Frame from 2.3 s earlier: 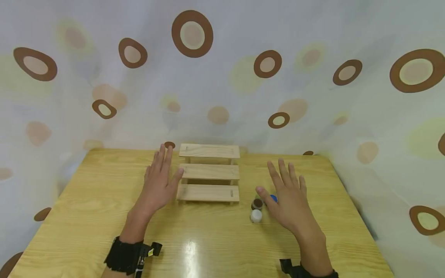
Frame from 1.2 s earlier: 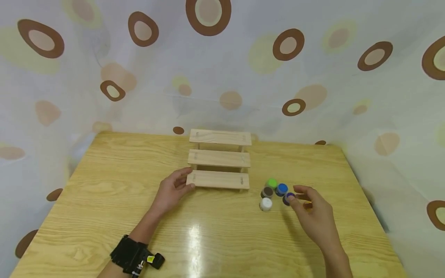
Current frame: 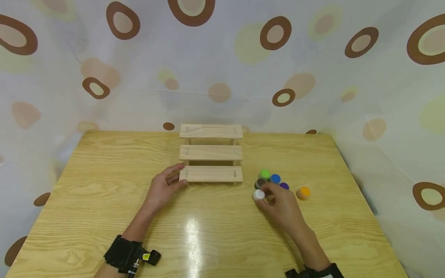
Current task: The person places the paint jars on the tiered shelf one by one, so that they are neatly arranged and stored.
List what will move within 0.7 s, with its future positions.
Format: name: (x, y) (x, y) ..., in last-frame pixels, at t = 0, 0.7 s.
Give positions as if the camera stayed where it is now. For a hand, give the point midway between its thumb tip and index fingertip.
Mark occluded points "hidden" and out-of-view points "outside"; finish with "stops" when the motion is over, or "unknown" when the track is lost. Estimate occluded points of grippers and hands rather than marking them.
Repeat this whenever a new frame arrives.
white paint jar: (259, 195) (249, 174)
right hand: (261, 194) (251, 174)

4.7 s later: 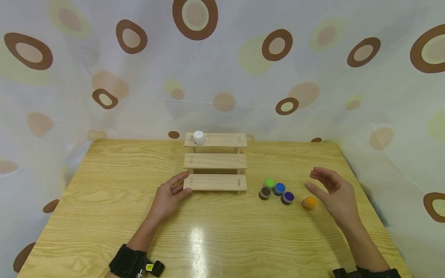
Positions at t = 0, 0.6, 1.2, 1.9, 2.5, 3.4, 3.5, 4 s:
orange paint jar: (309, 202) (309, 202) (310, 203) (310, 203) (312, 195) (279, 158) (275, 154) hidden
right hand: (311, 175) (312, 189) (308, 194) (308, 195) (309, 188) (277, 155) (273, 151) unknown

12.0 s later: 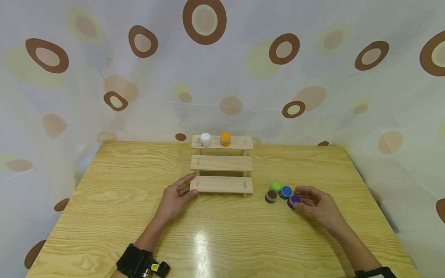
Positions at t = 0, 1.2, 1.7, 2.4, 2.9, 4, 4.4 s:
purple paint jar: (294, 202) (294, 201) (299, 197) (305, 186) (308, 180) (307, 147) (304, 143)
right hand: (297, 194) (295, 197) (299, 193) (306, 182) (309, 176) (307, 145) (306, 140)

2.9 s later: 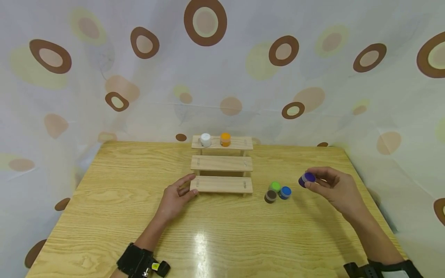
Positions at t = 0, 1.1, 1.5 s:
purple paint jar: (307, 180) (306, 147) (303, 143)
right hand: (308, 176) (307, 145) (305, 141)

